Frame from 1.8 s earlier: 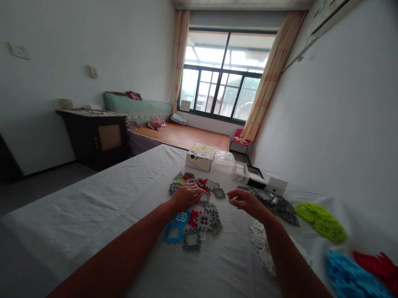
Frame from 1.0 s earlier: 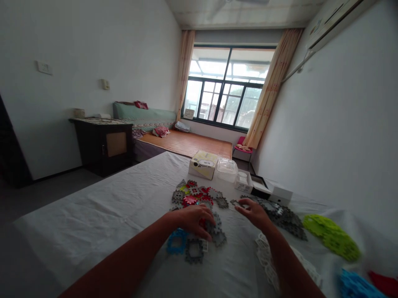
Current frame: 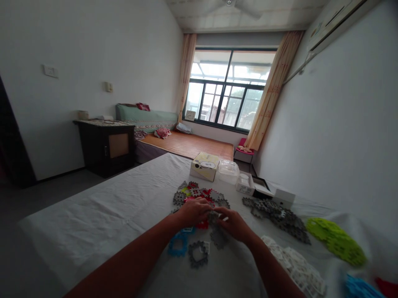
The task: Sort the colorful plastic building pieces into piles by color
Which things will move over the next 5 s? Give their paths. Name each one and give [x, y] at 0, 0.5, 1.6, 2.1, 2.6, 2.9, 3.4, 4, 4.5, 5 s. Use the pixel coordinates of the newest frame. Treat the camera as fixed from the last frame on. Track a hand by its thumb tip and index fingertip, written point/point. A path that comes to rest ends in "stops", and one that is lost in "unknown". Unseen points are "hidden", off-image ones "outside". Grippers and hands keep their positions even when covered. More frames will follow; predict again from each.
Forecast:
gray plastic building piece: [213, 215] [213, 211] [278, 212] hidden hidden hidden hidden hidden hidden hidden
gray plastic building piece: hidden hidden [208, 207] [208, 207] [209, 211] [217, 213] [274, 202] hidden hidden hidden
blue plastic frame piece: hidden hidden hidden hidden hidden [198, 199] [196, 198] [207, 205] [231, 213] hidden
left hand: [210, 214]/[214, 213] [211, 208]/[214, 206] [204, 198]/[208, 197] [199, 211]/[201, 202] [200, 211]/[206, 204] [198, 201]/[204, 195] [196, 199]/[201, 192] [205, 203]/[208, 199] stops
right hand: [218, 221]/[212, 212] [219, 210]/[216, 210] [284, 207]/[285, 204] [243, 199]/[241, 195] [214, 218]/[210, 212] [220, 212]/[219, 213] [280, 203]/[279, 203] [220, 207]/[217, 203] [240, 210]/[237, 206] [374, 270]/[384, 276]

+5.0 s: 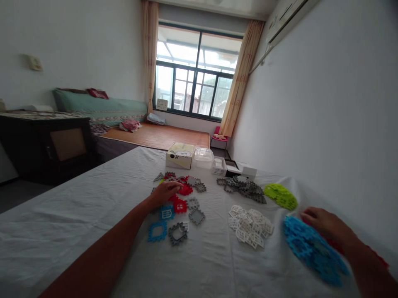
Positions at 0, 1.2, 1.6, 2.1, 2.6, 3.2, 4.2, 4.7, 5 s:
solid gray square piece: [197, 217] [229, 182] hidden hidden hidden hidden hidden hidden hidden
gray perforated square piece: [193, 204] [193, 204] [193, 204] [193, 204] [193, 204] [193, 204] [256, 177] [250, 178] hidden
gray plastic building piece: [200, 187] [200, 187] [200, 187] [201, 194] [250, 172] hidden hidden hidden hidden
right hand: [298, 209]/[302, 211] [230, 180]/[230, 180] [221, 183]/[218, 180] [202, 201]/[203, 201] [254, 177]/[254, 178] [201, 197]/[197, 192] [260, 177]/[260, 176] [247, 177]/[246, 174] [190, 225]/[185, 216]

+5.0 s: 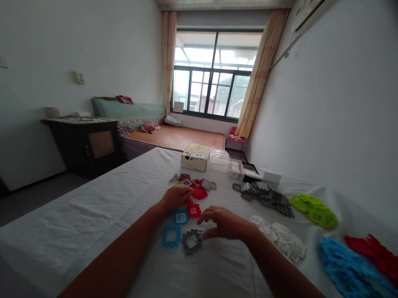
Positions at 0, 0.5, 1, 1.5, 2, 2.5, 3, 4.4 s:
gray plastic frame piece: [192, 241] [204, 204] [284, 185] [265, 185] hidden hidden hidden hidden
gray plastic building piece: hidden hidden hidden hidden [187, 197] [189, 197] [205, 203] hidden
left hand: [191, 193]/[195, 192] [191, 193]/[194, 193] [191, 194]/[194, 193] [180, 183]/[184, 181] [185, 188]/[187, 186] [191, 197]/[193, 195] [200, 199]/[203, 198] [182, 180]/[185, 179]
right hand: [206, 233]/[200, 222] [208, 208]/[204, 209] [286, 187]/[287, 187] [271, 184]/[266, 180] [210, 208]/[204, 207] [208, 212]/[202, 213] [211, 200]/[209, 200] [177, 211]/[178, 210]

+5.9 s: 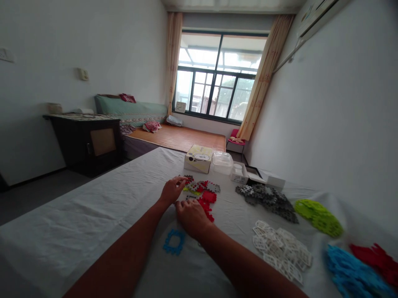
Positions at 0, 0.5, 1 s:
gray plastic building piece: [179, 206] [235, 190] [243, 181]
right hand: [179, 211]/[178, 208] [238, 185]/[235, 183] [246, 183]/[245, 179]

